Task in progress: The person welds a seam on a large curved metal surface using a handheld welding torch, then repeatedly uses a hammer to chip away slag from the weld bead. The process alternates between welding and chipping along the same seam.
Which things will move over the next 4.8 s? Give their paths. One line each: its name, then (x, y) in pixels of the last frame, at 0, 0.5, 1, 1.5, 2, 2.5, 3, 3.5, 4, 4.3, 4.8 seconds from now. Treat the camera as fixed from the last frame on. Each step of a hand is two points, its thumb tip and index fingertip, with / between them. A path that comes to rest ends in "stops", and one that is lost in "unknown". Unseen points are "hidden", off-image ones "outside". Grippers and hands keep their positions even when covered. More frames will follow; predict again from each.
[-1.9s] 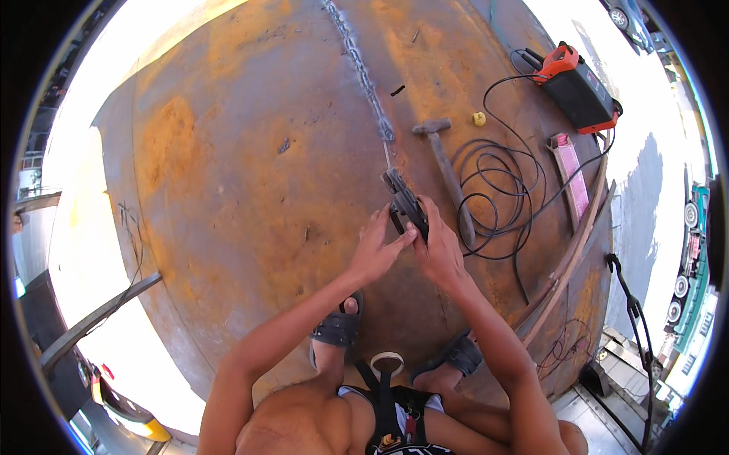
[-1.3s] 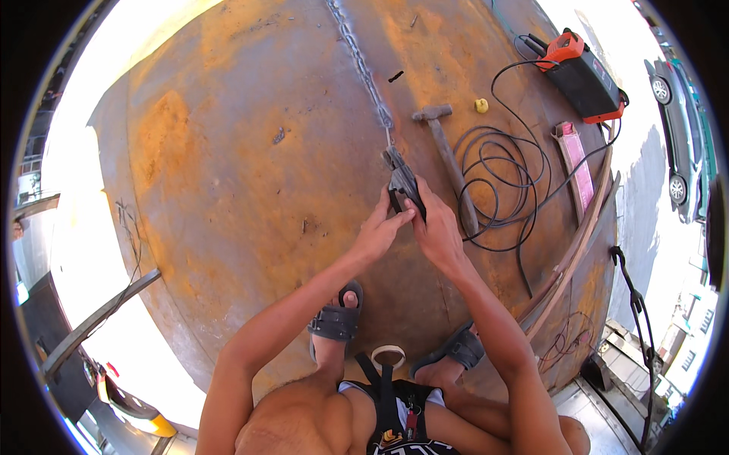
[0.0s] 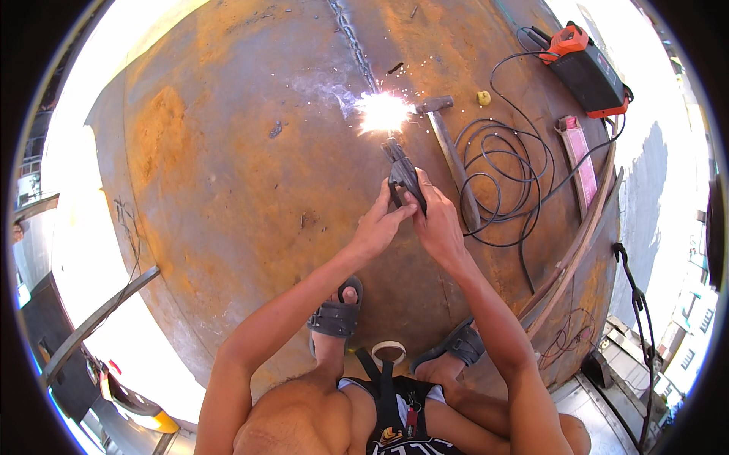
left hand: (413, 203)/(396, 173) (417, 225)/(383, 190) (417, 212)/(404, 186) stops

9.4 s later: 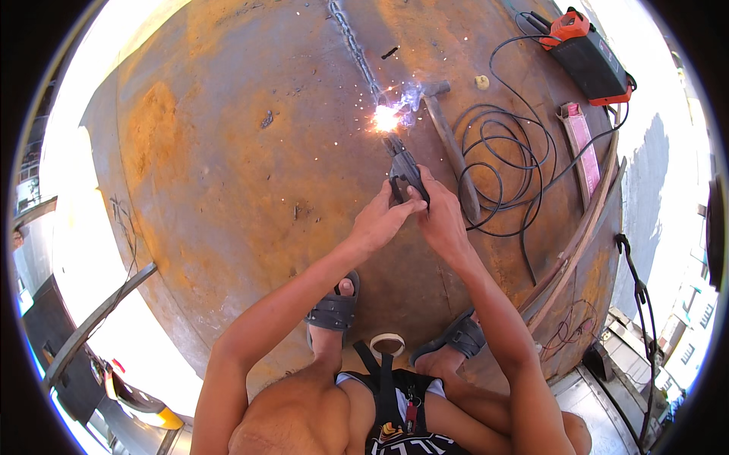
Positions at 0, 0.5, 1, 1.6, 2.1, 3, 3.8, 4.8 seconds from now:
black welding electrode holder: (406, 171) (405, 171) (408, 172) (406, 172) (406, 172) (408, 174) (409, 174) (375, 251)
left hand: (421, 200)/(403, 184) (420, 201)/(402, 184) (422, 201)/(405, 188) (422, 201)/(401, 187) (421, 204)/(401, 189) (423, 204)/(396, 187) (418, 204)/(403, 187) (382, 249)/(370, 250)
right hand: (415, 189)/(419, 168) (414, 191)/(418, 169) (413, 190)/(422, 166) (413, 189)/(421, 166) (416, 191)/(421, 170) (414, 192)/(422, 168) (411, 197)/(418, 170) (451, 175)/(467, 167)

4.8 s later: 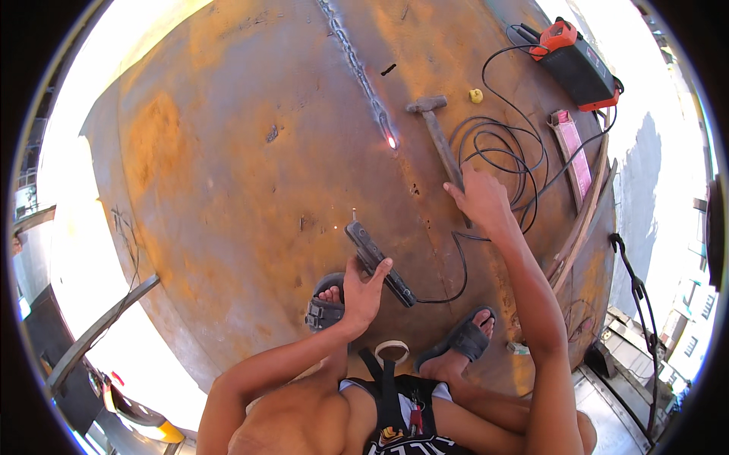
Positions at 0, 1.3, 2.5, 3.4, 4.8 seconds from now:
black welding electrode holder: (377, 260) (383, 275) stops
hammer with wooden handle: (443, 150) (429, 148) (419, 142) (435, 163) (426, 163)
left hand: (384, 257)/(372, 259) (393, 272)/(382, 273) (391, 265)/(383, 269) (397, 272)/(386, 271) (398, 272)/(388, 270)
right hand: (448, 185)/(463, 177) (432, 184)/(434, 206) (429, 171)/(434, 198) (449, 187)/(452, 211) (446, 186)/(444, 212)

